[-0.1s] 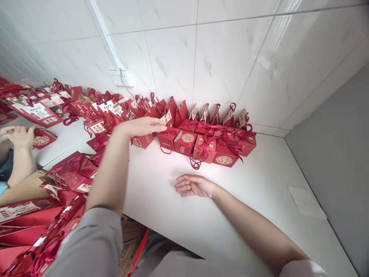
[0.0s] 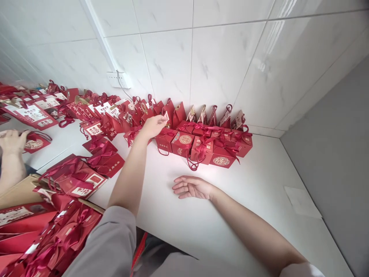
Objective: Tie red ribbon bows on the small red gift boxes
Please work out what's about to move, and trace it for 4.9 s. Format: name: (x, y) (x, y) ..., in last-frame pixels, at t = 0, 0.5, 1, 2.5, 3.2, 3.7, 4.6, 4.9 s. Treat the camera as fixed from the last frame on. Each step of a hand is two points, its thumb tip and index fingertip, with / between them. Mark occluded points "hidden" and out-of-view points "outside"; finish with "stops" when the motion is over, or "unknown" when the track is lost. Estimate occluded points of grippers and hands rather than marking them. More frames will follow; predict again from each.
small red gift box with ribbon bow: (132, 138) (140, 135) (136, 132) (205, 151) (193, 163) (193, 163) (191, 173) (191, 174)
left hand: (161, 136)/(165, 128) (141, 126)/(127, 119) (140, 134)/(118, 118) (202, 140)/(198, 137) (187, 149)/(188, 144) (186, 160)/(186, 157) (184, 164)/(186, 165) (186, 171)/(186, 173)
right hand: (182, 179)/(176, 182) (181, 178)/(175, 182) (181, 179)/(175, 182) (210, 150)/(212, 140) (207, 168)/(203, 166) (205, 167)/(203, 166) (205, 170)/(204, 172) (206, 171)/(204, 174)

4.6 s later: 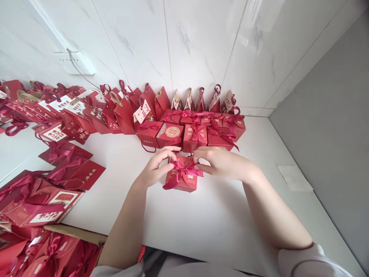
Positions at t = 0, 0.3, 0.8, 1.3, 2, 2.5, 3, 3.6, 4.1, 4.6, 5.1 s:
small red gift box with ribbon bow: (182, 174) (182, 175) (186, 177) (187, 176) (188, 177) (187, 178) (191, 178) (190, 172) (189, 169) (188, 165) (186, 169)
left hand: (173, 164)/(175, 165) (177, 171)/(177, 174) (187, 168)/(183, 177) (178, 169)/(181, 159) (169, 181)/(164, 194) (171, 185)/(165, 196) (189, 171)/(188, 172) (185, 168)/(184, 169) (184, 165)/(182, 166) (184, 163)/(182, 164) (169, 155)/(167, 163)
right hand: (199, 167)/(198, 169) (200, 167)/(198, 171) (197, 177)/(200, 176) (198, 170)/(200, 175) (196, 170)/(201, 174) (195, 168)/(202, 173) (200, 168)/(198, 170) (199, 149)/(201, 153) (204, 167)/(197, 157) (201, 188)/(195, 193) (201, 157)/(199, 162)

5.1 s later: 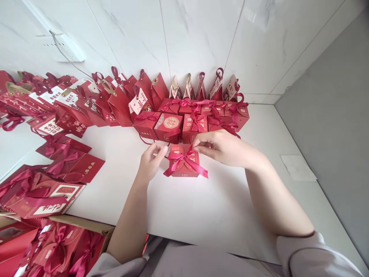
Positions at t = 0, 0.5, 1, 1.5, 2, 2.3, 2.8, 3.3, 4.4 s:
left hand: (166, 148)/(164, 155) (175, 159)/(174, 157) (174, 156)/(175, 164) (176, 153)/(167, 162) (182, 158)/(168, 164) (183, 166)/(175, 166) (177, 158)/(177, 167) (176, 159)/(168, 170) (172, 156)/(170, 158)
right hand: (200, 148)/(197, 154) (178, 184)/(169, 173) (180, 182)/(169, 176) (190, 191)/(198, 187) (202, 185)/(213, 189) (198, 154)/(192, 156) (195, 162)/(192, 163) (192, 166)/(197, 170) (192, 165)/(201, 168)

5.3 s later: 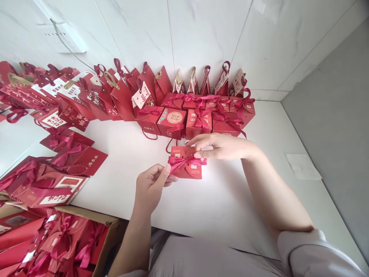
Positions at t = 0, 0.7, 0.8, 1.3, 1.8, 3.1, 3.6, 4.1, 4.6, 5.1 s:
left hand: (172, 166)/(171, 179) (173, 165)/(170, 176) (173, 166)/(169, 177) (173, 165)/(169, 177) (172, 160)/(168, 156) (186, 160)/(188, 160) (186, 159)/(188, 160) (186, 160)/(189, 160) (187, 160)/(189, 160) (176, 157)/(178, 150)
right hand: (196, 157)/(203, 164) (196, 154)/(202, 161) (197, 154)/(202, 162) (199, 156)/(204, 162) (205, 158)/(199, 163) (204, 153)/(198, 161) (203, 152)/(202, 160) (198, 153)/(198, 160) stops

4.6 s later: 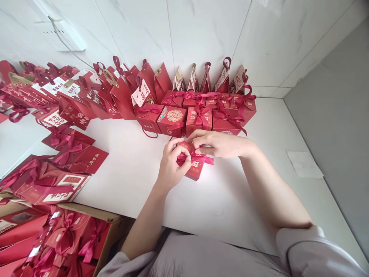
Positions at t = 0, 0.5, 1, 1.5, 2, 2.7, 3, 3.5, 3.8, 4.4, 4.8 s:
left hand: (186, 158)/(189, 158) (176, 155)/(178, 148) (176, 170)/(176, 180) (166, 156)/(168, 168) (168, 159)/(166, 172) (167, 155)/(165, 153) (192, 155)/(195, 154) (190, 157)/(192, 157) stops
right hand: (199, 151)/(198, 158) (198, 151)/(198, 156) (198, 157)/(206, 155) (204, 158)/(204, 161) (202, 155)/(207, 161) (200, 151)/(203, 158) (200, 151)/(202, 156) (206, 161)/(202, 161) (202, 155)/(203, 159) (201, 153)/(199, 158) (202, 152)/(203, 158)

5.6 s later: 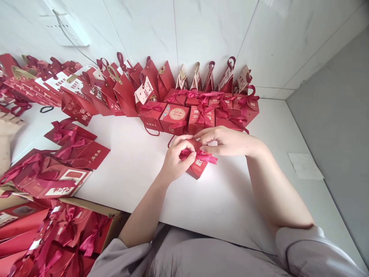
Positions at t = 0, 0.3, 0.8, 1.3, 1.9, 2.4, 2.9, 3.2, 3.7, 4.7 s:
small red gift box with ribbon bow: (195, 159) (196, 159) (196, 160) (196, 158) (193, 157) (190, 159) (191, 162) (191, 162) (191, 163) (195, 167)
left hand: (193, 153)/(194, 155) (191, 154)/(194, 155) (191, 155)/(194, 155) (183, 151)/(184, 149) (183, 150)/(181, 157) (183, 146)/(178, 157) (191, 158)/(188, 161) (191, 157)/(186, 160) (184, 146)/(179, 158) (185, 162)/(179, 164)
right hand: (203, 151)/(205, 157) (203, 150)/(209, 157) (204, 150)/(208, 156) (205, 143)/(202, 144) (207, 146)/(204, 150) (200, 156)/(204, 160) (197, 154)/(209, 159) (198, 154)/(207, 159) (199, 158)/(212, 157) (201, 160)/(215, 157)

